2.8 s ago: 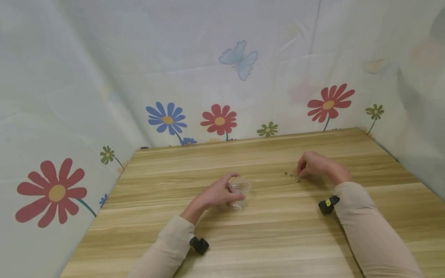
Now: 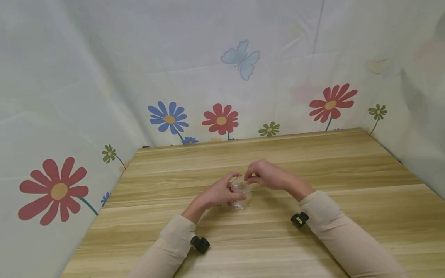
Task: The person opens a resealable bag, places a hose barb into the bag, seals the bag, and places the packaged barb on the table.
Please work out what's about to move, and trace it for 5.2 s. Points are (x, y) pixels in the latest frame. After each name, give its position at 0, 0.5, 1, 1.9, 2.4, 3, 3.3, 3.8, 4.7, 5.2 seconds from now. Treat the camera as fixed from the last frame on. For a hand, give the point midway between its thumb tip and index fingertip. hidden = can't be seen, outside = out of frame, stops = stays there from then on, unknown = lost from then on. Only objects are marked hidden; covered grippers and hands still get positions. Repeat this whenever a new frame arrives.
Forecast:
right hand: (241, 181) (240, 183) (240, 183) (256, 176) (272, 175) (285, 174) (288, 175) (292, 179) stops

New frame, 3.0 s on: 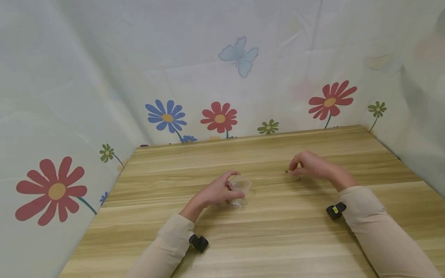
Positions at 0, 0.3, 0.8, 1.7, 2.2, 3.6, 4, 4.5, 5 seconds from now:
small metal fitting: (298, 178) (298, 178) (297, 179) (297, 180) (295, 179) (246, 180) (243, 183) (244, 184) hidden
right hand: (284, 173) (287, 174) (291, 178) (291, 179) (290, 179) (241, 179) (239, 183) (239, 183) (255, 178)

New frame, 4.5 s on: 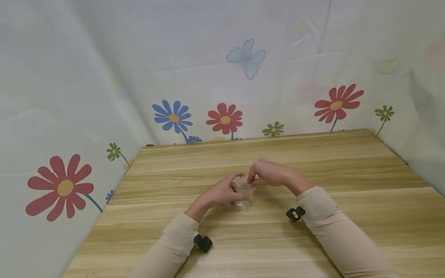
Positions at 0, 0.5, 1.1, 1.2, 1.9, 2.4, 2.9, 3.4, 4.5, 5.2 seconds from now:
small metal fitting: (297, 176) (297, 176) (297, 176) (297, 176) (297, 176) (295, 175) (295, 176) (296, 175) (272, 172) (251, 185)
right hand: (245, 184) (261, 180) (281, 173) (282, 173) (288, 172) (288, 174) (290, 175) (291, 174) (268, 173) (246, 184)

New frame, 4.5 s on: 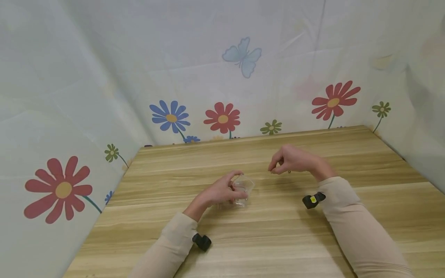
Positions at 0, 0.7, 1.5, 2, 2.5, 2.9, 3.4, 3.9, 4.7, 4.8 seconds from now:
small metal fitting: (270, 171) (249, 183) (246, 185) hidden hidden hidden hidden hidden hidden hidden
right hand: (265, 171) (244, 183) (242, 185) (249, 178) (269, 167) (274, 166) (280, 168) (280, 171) (284, 172) (284, 172)

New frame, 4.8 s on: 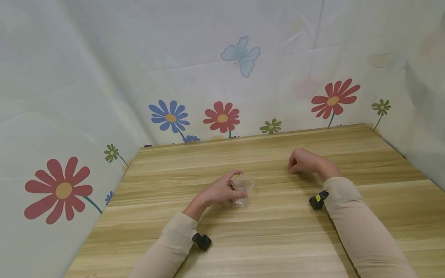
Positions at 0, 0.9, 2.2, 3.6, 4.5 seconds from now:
small metal fitting: (290, 171) (268, 169) (245, 180) (244, 179) hidden
right hand: (284, 171) (263, 169) (241, 179) (240, 179) (248, 189)

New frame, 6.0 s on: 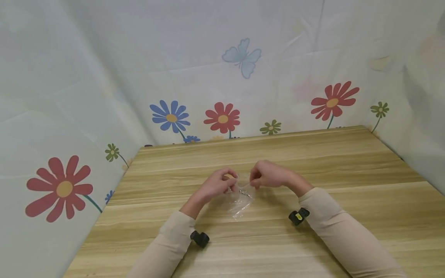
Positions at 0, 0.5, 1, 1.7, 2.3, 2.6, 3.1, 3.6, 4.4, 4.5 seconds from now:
clear resealable plastic bag: (238, 199) (244, 193) (247, 179) stops
left hand: (233, 178) (231, 172) (228, 166) (229, 165) (233, 167) (233, 166) (238, 165) stops
right hand: (247, 184) (253, 173) (258, 162) (257, 162) (253, 163) (242, 166) stops

